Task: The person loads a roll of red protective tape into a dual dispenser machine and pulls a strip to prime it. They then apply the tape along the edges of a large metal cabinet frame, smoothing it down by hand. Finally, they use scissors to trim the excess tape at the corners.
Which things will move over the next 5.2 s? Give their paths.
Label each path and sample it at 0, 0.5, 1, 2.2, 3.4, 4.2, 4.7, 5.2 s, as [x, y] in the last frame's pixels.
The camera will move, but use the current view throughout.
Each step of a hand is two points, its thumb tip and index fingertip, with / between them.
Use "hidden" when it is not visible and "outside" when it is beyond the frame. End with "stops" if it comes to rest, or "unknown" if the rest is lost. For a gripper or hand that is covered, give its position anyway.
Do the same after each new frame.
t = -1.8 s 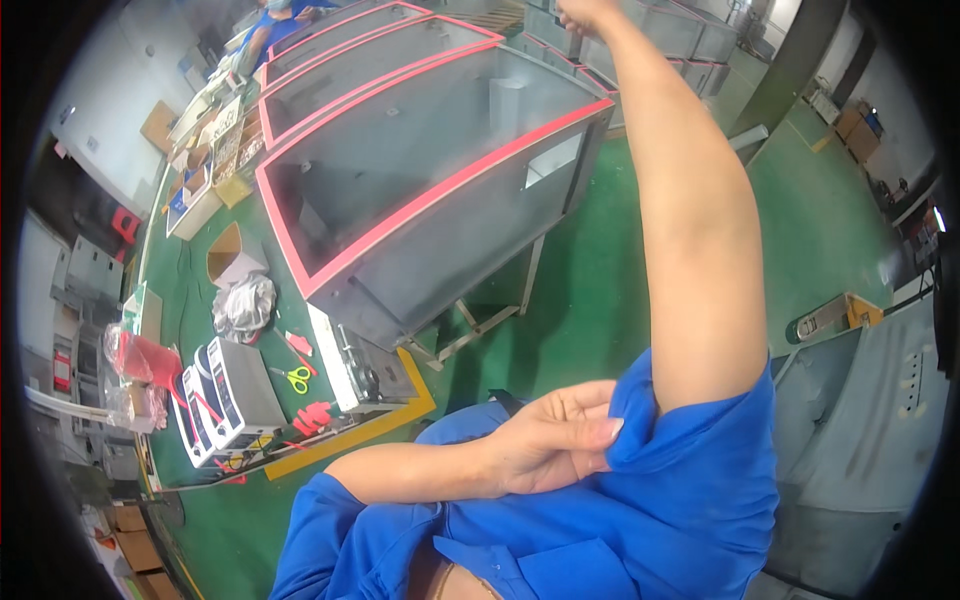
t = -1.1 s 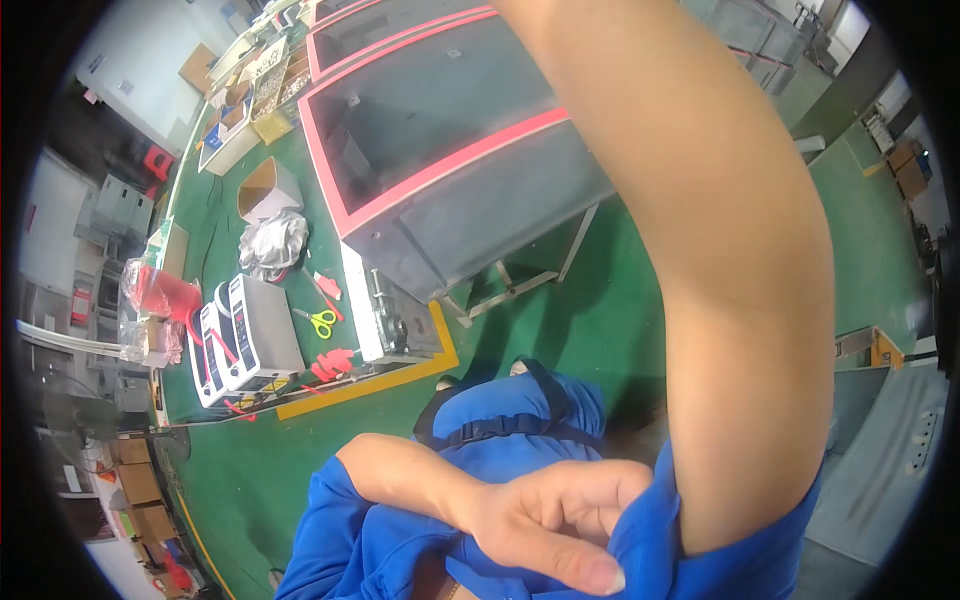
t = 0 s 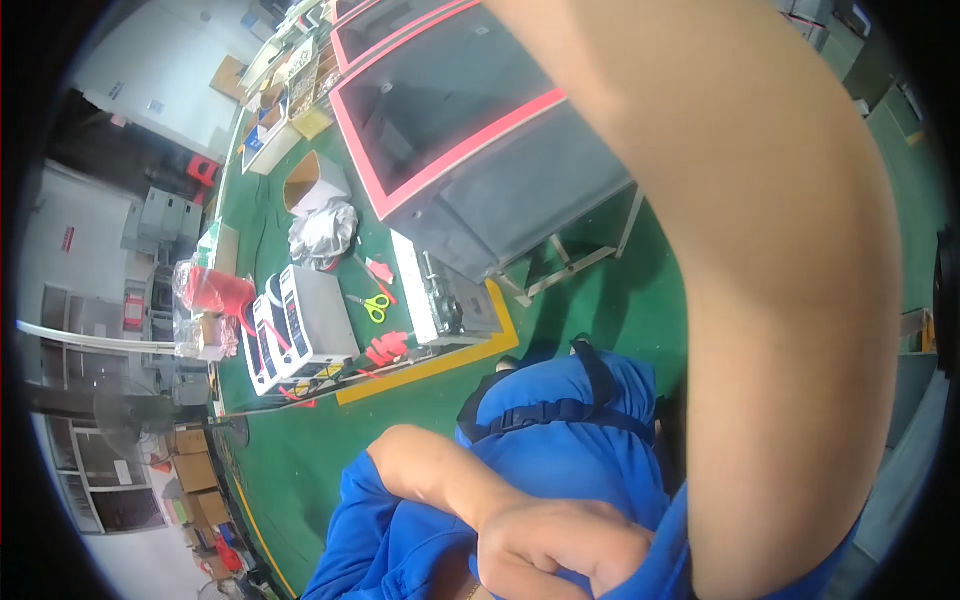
left hand: [577, 598]/[631, 583] [576, 586]/[633, 566] [594, 553]/[653, 527] [680, 372]/[685, 330] [709, 332]/[706, 259] [713, 293]/[715, 296] [518, 349]/[522, 331] [388, 418]/[389, 409]
right hand: [399, 5]/outside [394, 13]/[396, 8] [405, 4]/[407, 0] [504, 74]/[503, 71] [502, 91]/[505, 93] [591, 271]/[592, 270] [570, 314]/[567, 307] [524, 357]/[512, 353]

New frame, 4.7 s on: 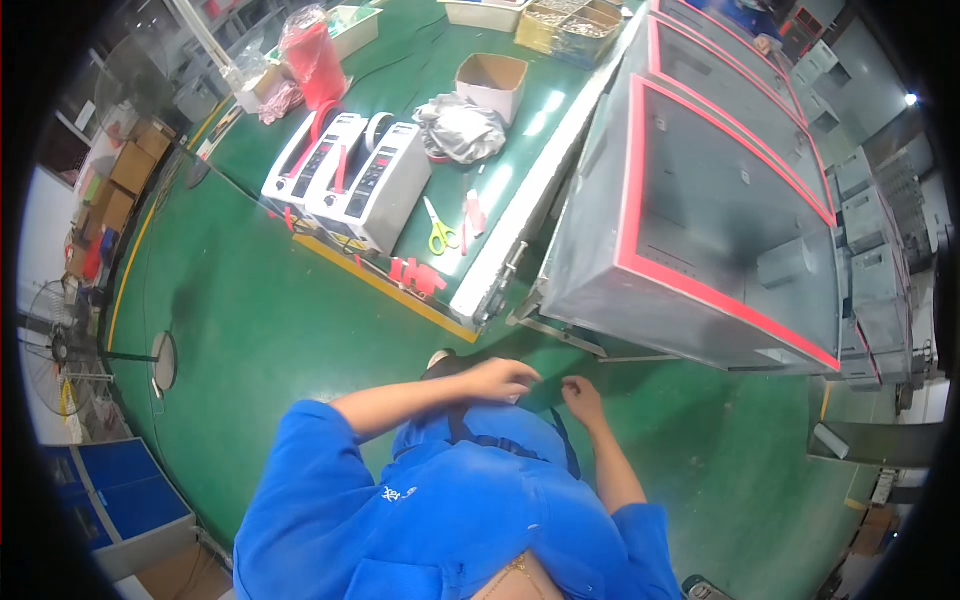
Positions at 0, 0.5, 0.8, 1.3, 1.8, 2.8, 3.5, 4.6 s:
short strip of red tape: [341, 169] [341, 169] [341, 169] [351, 171] [347, 173] [363, 145] [422, 317] [406, 290]
left hand: [525, 391]/[537, 379] [354, 318]/[362, 311] [331, 249]/[333, 236] [362, 164]/[364, 161] [358, 172]/[362, 168] [375, 143]/[385, 141] [376, 183]/[388, 164] [341, 172]/[349, 152]
right hand: [565, 390]/[565, 382] [515, 394]/[508, 380] [442, 295]/[437, 285] [386, 220]/[412, 186] [389, 190]/[418, 174] [379, 158]/[391, 146] [434, 295]/[431, 310] [396, 150]/[414, 103]

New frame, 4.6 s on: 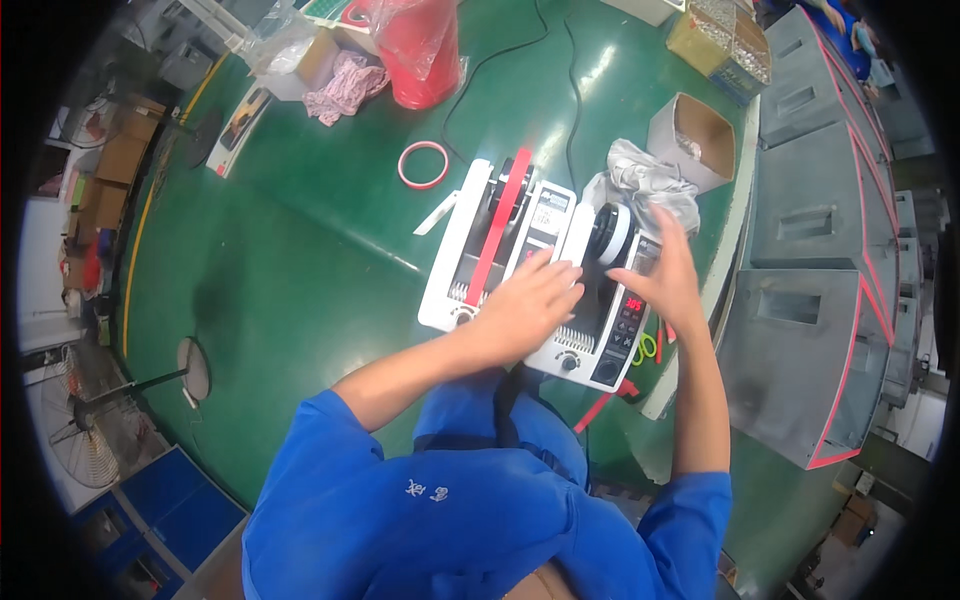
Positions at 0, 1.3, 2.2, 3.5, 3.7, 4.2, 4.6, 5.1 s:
empty white tape core: [614, 234] [629, 352] [626, 378] [659, 268] stops
black tape spool hub: [605, 232] [622, 356] [662, 383] [659, 382] [662, 374] [644, 392] [673, 386] [695, 450]
full roll of red tape: outside outside outside outside outside outside outside [712, 461]
left hand: [567, 314]/[579, 285] [622, 357]/[632, 304] [660, 372]/[670, 338] [460, 137]/[458, 120] [432, 34]/[438, 16] outside/[423, 1] outside [676, 472]/[709, 440]
right hand: [625, 270]/[658, 207] [627, 394]/[657, 298] [687, 406]/[708, 361] [690, 378]/[671, 364] [693, 370]/[675, 356] [677, 398]/[660, 376] [707, 399]/[694, 371] [673, 468]/[748, 439]

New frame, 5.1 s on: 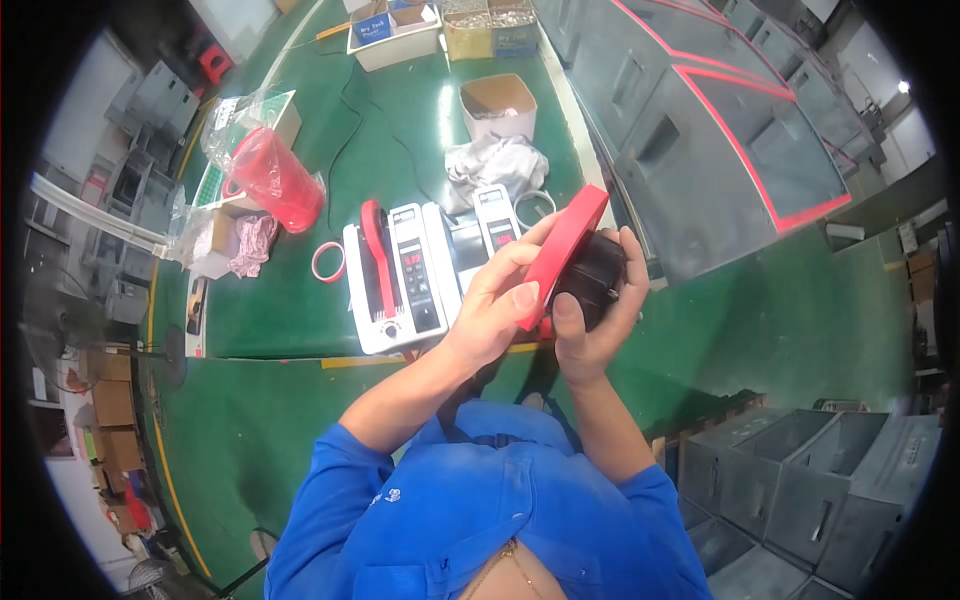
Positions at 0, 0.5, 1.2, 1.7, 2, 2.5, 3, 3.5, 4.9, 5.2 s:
black tape spool hub: [588, 279] [621, 329] [567, 303] [575, 296] [562, 321] [560, 337] [578, 333] [586, 325] [544, 311] [534, 296]
full roll of red tape: [564, 258] [600, 315] [549, 303] [533, 302] [535, 312] [534, 335] [554, 329] [573, 324] [558, 313] [547, 298]
left hand: [523, 283]/[558, 251] [581, 357]/[587, 312] [519, 293]/[553, 276] [521, 307]/[540, 274] [541, 343]/[539, 281] [551, 377]/[532, 295] [565, 372]/[545, 298] [554, 373]/[562, 282] [517, 274]/[548, 267] [518, 286]/[544, 282]
right hand: [555, 297]/[625, 233] [593, 341]/[656, 292] [609, 315]/[614, 276] [560, 330]/[602, 265] [555, 323]/[583, 268] [561, 337]/[575, 292] [577, 348]/[608, 297] [613, 325]/[606, 276] [628, 320]/[578, 299] [537, 356]/[574, 308]

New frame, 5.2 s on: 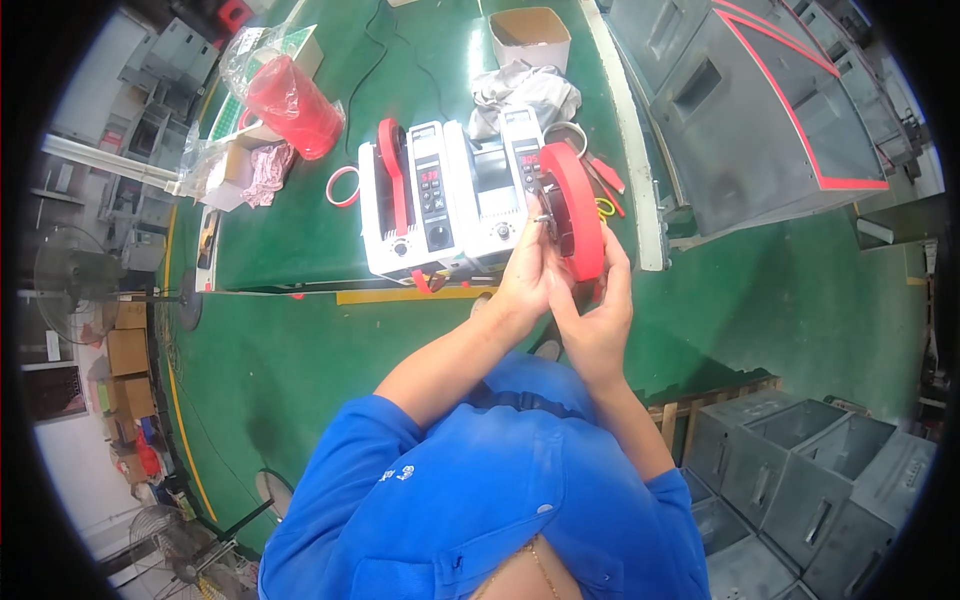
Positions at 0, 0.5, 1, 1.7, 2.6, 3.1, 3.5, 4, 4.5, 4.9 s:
black tape spool hub: [557, 214] [575, 228] [555, 213] [545, 238] [545, 279] [555, 287] [573, 289] [593, 293] [586, 300] [596, 301]
full roll of red tape: [571, 214] [589, 220] [569, 208] [556, 233] [556, 278] [570, 287] [588, 290] [609, 298] [596, 301] [607, 305]
left hand: [540, 206]/[568, 203] [530, 189]/[564, 171] [522, 203]/[561, 195] [503, 195]/[538, 191] [526, 237]/[539, 235] [538, 245]/[550, 242] [552, 243]/[570, 240] [571, 241]/[589, 238] [572, 259]/[572, 247] [581, 260]/[582, 247]
right hand: [556, 280]/[601, 229] [590, 263]/[625, 211] [572, 256]/[610, 216] [606, 245]/[607, 216] [607, 279]/[611, 269] [623, 298]/[625, 289] [648, 294]/[654, 283] [677, 300]/[680, 286] [664, 297]/[669, 292] [677, 302]/[677, 294]

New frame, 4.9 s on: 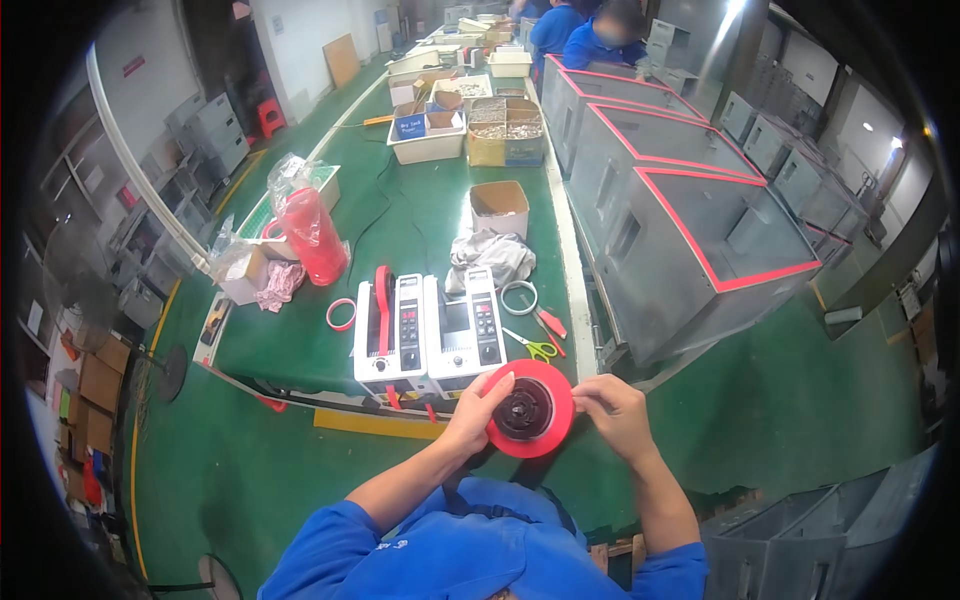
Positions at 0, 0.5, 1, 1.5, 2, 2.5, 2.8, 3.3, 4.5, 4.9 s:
black tape spool hub: [523, 409] [530, 407] [534, 413] [482, 386] [442, 249] [449, 273] [448, 279] [452, 285] [445, 278] [447, 272]
full roll of red tape: [528, 408] [538, 407] [543, 411] [493, 375] [452, 242] [451, 266] [447, 273] [453, 282] [449, 274] [448, 272]
left hand: [509, 376]/[514, 370] [512, 372]/[524, 367] [516, 381]/[522, 373] [491, 392]/[502, 354] [446, 221]/[458, 229] [460, 239]/[465, 261] [465, 248]/[464, 271] [472, 253]/[469, 273] [451, 251]/[447, 256] [454, 286]/[454, 293]
right hand: [581, 400]/[580, 393] [590, 391]/[594, 384] [592, 396]/[598, 387] [646, 291]/[649, 273] [459, 278]/[472, 273] [453, 304]/[467, 303] [451, 309]/[462, 307] [453, 314]/[463, 314] [460, 316]/[467, 306] [469, 327]/[468, 300]

